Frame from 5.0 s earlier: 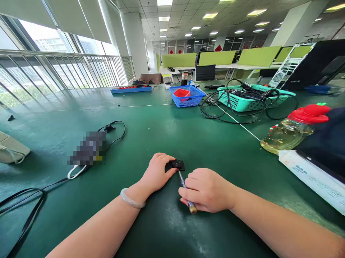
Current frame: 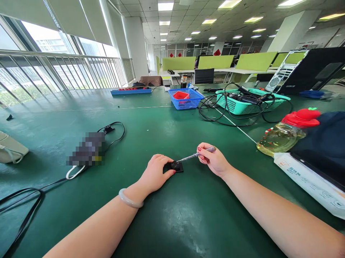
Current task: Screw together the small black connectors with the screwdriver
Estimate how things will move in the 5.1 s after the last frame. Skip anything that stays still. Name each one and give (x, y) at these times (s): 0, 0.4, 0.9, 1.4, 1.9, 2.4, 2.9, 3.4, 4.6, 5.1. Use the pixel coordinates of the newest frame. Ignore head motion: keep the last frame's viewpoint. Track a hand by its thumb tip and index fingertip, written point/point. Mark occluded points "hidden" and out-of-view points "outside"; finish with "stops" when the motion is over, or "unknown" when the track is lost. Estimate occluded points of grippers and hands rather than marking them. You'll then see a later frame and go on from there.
right hand: (197, 148)/(201, 154) (195, 151)/(200, 156) (191, 157)/(195, 160) (200, 145)/(192, 149) (199, 145)/(192, 144) (199, 144)/(200, 134) (199, 150)/(197, 136) (202, 146)/(198, 133) (205, 144)/(201, 135) (202, 142)/(199, 134)

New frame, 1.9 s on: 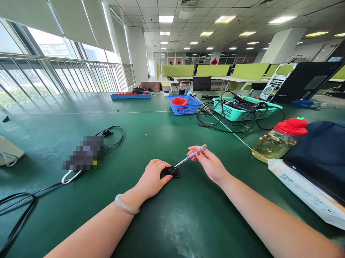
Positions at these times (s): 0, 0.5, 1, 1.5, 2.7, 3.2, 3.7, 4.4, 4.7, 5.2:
right hand: (196, 151)/(189, 150) (196, 151)/(197, 140) (196, 156)/(194, 143) (199, 153)/(195, 139) (201, 150)/(198, 141) (199, 149)/(196, 141) (197, 150)/(196, 147) (197, 150)/(195, 148) (195, 151)/(195, 153) (193, 152)/(194, 155)

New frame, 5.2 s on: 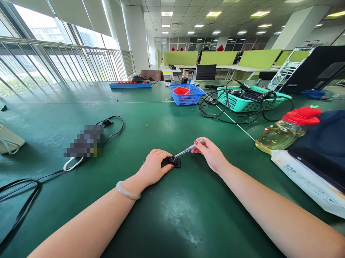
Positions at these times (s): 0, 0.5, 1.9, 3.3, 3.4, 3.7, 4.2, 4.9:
screwdriver with clear handle and gold cap: (190, 148) (190, 148) (193, 147) (196, 148) (196, 148) (197, 149) (199, 154) (192, 175)
right hand: (195, 141)/(195, 144) (197, 141)/(193, 137) (197, 140)/(197, 143) (200, 138)/(202, 142) (199, 138)/(202, 142) (198, 141)/(202, 144) (199, 144)/(199, 154) (186, 180)/(190, 181)

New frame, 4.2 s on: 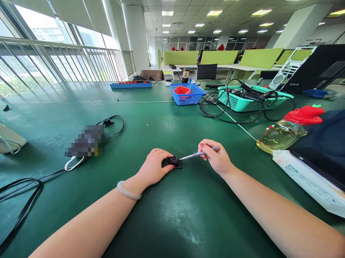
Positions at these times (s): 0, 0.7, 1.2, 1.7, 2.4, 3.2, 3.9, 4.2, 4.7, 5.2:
screwdriver with clear handle and gold cap: (199, 153) (193, 174) (193, 175) (196, 163) (195, 158) (192, 172) (191, 181) (190, 174) (187, 178) (191, 161)
small black connector insert with metal terminals: hidden hidden hidden (177, 151) (184, 146) stops
right hand: (200, 144)/(200, 154) (187, 180)/(191, 181) (186, 177)/(192, 181) (191, 163)/(191, 169) (189, 149)/(190, 162) (185, 170)/(190, 177) (182, 182)/(184, 185) (181, 175)/(184, 179) (179, 175)/(183, 181) (186, 152)/(185, 166)

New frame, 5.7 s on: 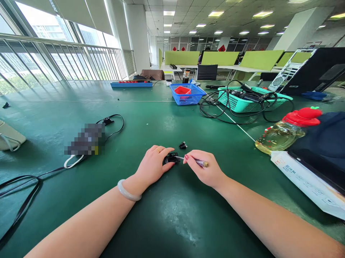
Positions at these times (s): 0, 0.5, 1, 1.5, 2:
screwdriver with clear handle and gold cap: (192, 161) (204, 142) (197, 151) (206, 143) (205, 145)
black plastic connector housing: (171, 158) (171, 160) (173, 160) (174, 164) (159, 178)
small black connector insert with metal terminals: (183, 145) (183, 145) (175, 151) hidden hidden
flat black connector plate: hidden (164, 149) (159, 153) (153, 156) hidden
left hand: (173, 163)/(174, 150) (160, 152)/(164, 143) (171, 155)/(169, 145) (174, 166)/(186, 158) (160, 181)/(169, 172)
right hand: (187, 156)/(185, 165) (201, 136)/(198, 143) (194, 141)/(193, 154) (208, 133)/(202, 144) (206, 135)/(200, 146)

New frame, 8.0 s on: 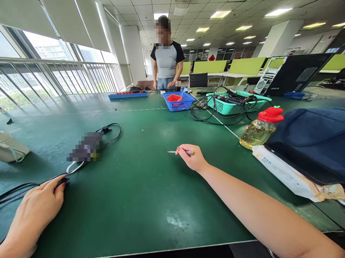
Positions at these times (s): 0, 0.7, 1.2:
left hand: (62, 182)/(63, 175) (66, 181)/(61, 176) (52, 188)/(63, 174)

